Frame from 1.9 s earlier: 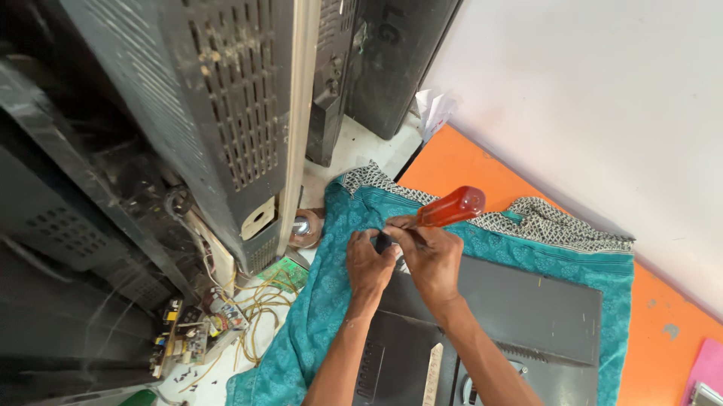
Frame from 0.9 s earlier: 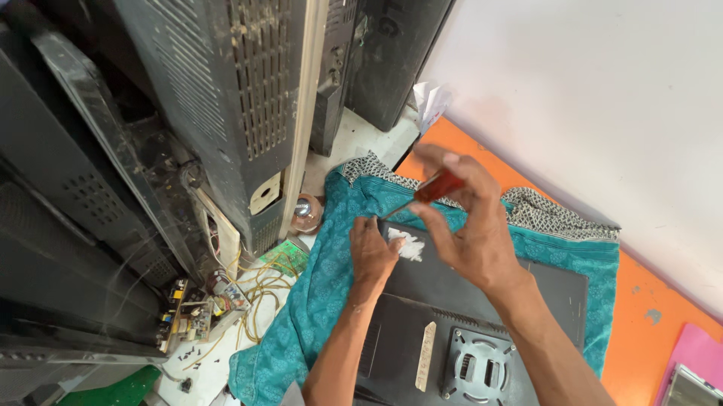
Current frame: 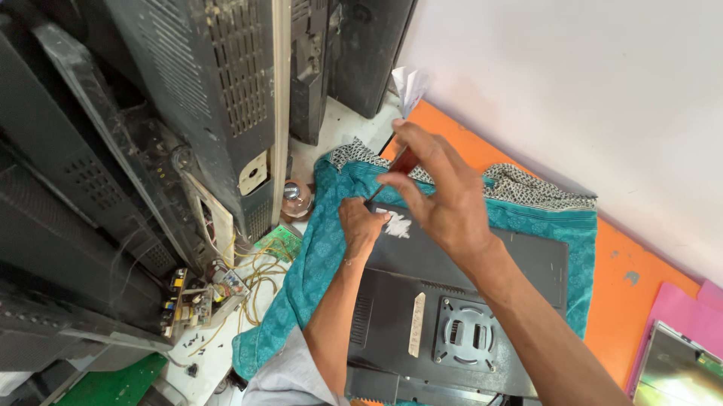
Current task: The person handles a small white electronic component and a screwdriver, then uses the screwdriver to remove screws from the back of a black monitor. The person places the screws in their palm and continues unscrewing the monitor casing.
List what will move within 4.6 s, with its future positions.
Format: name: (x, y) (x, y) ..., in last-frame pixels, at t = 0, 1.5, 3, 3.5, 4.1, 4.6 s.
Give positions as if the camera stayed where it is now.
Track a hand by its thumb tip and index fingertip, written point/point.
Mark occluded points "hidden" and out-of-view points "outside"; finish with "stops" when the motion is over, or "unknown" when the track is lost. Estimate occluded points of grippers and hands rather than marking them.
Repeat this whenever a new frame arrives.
red-handled screwdriver: (395, 170) (396, 174) (419, 166) (686, 264) outside outside
left hand: (398, 208)/(373, 202) (395, 209)/(374, 192) (398, 207)/(364, 186) (398, 214)/(368, 186) outside outside
right hand: (384, 174)/(403, 121) (380, 181)/(396, 124) (393, 156)/(418, 87) (689, 262)/outside outside outside

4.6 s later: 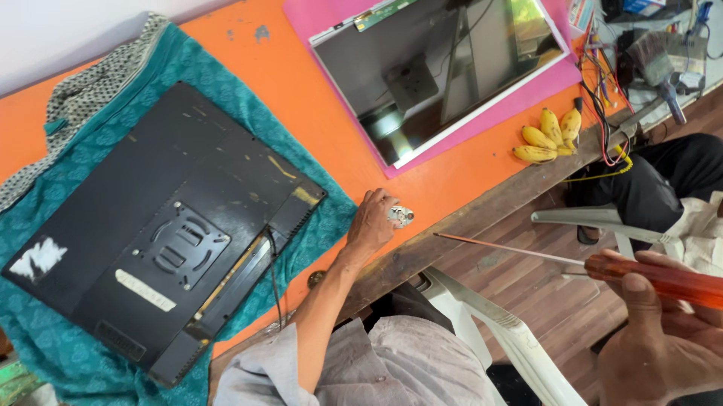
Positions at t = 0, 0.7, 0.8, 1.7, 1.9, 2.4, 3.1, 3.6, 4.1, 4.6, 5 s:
red-handled screwdriver: (587, 265) (597, 260) (596, 262) (596, 262) (597, 264) (598, 265) (601, 270) (599, 273) stops
small white oval speaker component: (396, 214) (390, 217) (390, 217) (394, 218) (394, 217) (396, 219) (400, 217) (401, 220) stops
left hand: (400, 224)/(400, 200) (388, 229)/(386, 201) (388, 229)/(386, 203) (377, 219)/(389, 201) (381, 226)/(385, 197) (380, 218)/(383, 194) (391, 213)/(390, 208) (399, 236)/(399, 208) (394, 239)/(392, 220) (395, 234)/(386, 205) (394, 229)/(386, 200)

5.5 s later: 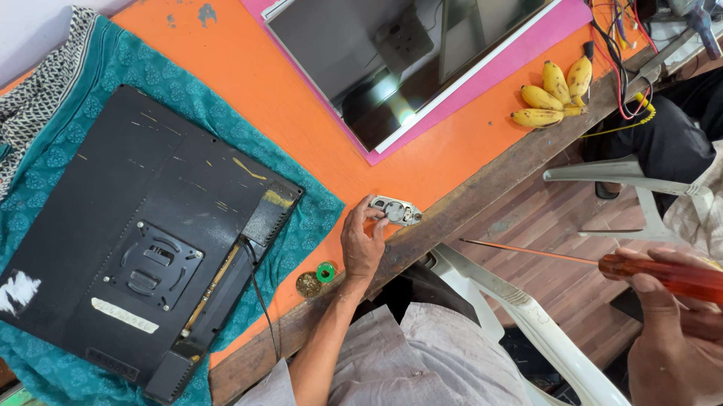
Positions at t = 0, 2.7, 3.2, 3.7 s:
red-handled screwdriver: (601, 264) hidden (565, 245) (615, 274)
left hand: (388, 216)/(372, 189) (299, 220)/(248, 169) (294, 223)/(273, 171) (298, 199)/(300, 185)

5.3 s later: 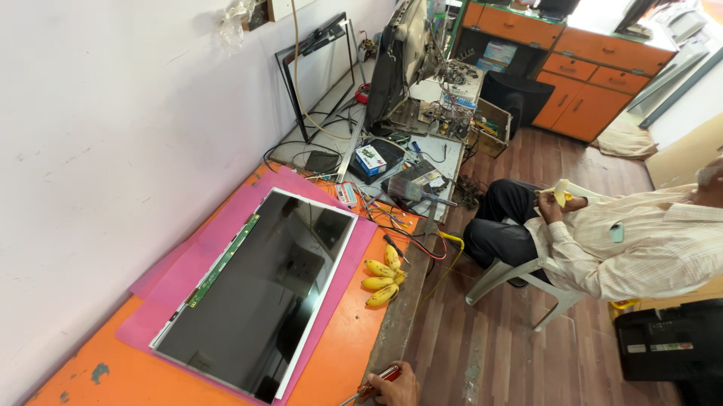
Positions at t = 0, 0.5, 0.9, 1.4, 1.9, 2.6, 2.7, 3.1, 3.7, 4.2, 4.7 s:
red-handled screwdriver: (371, 389) (374, 384) (400, 387) (401, 401) outside outside outside hidden hidden hidden hidden
right hand: (362, 370)/(388, 358) (368, 371)/(392, 366) (376, 371)/(390, 357) (430, 375)/(436, 367) outside/(363, 398) outside outside unknown

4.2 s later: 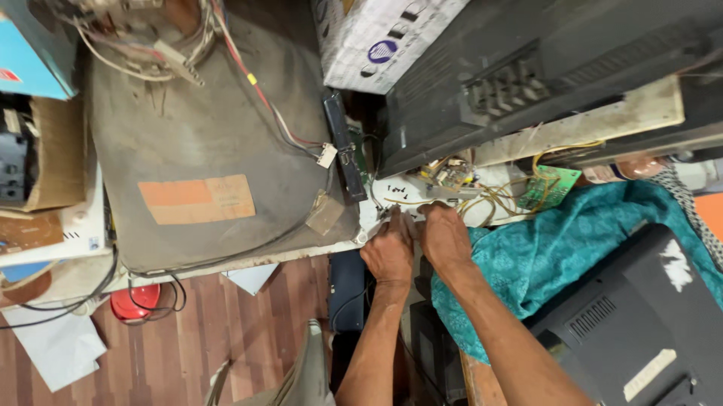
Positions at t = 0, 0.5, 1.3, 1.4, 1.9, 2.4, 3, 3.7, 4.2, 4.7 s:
left hand: (400, 211)/(393, 194) (395, 209)/(393, 196) (389, 244)/(383, 231) (390, 243)/(384, 228) (397, 249)/(398, 244) (387, 235)/(400, 231) (373, 234)/(388, 235) (377, 240)/(385, 231) (385, 233)/(382, 220) (382, 244)/(384, 229)
right hand: (417, 213)/(412, 196) (413, 208)/(411, 207) (403, 199)/(388, 181) (400, 202)/(385, 182) (390, 189)/(381, 183) (405, 195)/(401, 190) (399, 214)/(395, 203) (400, 192)/(401, 190) (409, 206)/(409, 200) (392, 220)/(386, 208)

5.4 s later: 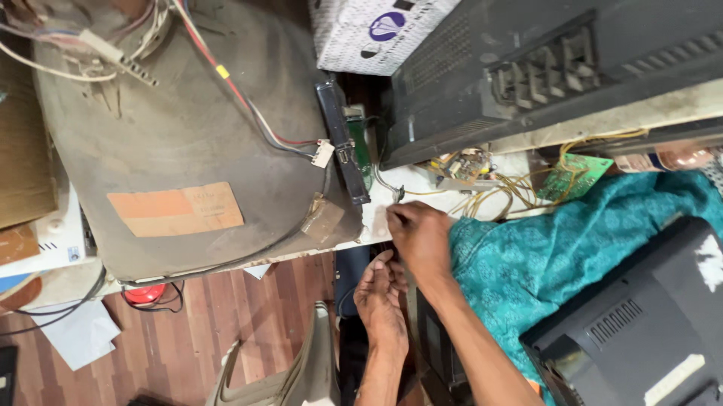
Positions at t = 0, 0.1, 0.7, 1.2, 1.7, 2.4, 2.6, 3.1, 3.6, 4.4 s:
bunch of small black screws: hidden (394, 283) outside outside outside hidden hidden hidden hidden outside
left hand: (379, 260)/(393, 250) (378, 266)/(402, 255) (680, 380)/outside outside outside outside outside outside outside outside
right hand: (388, 213)/(388, 203) (410, 241)/(412, 230) outside outside outside outside outside outside outside outside

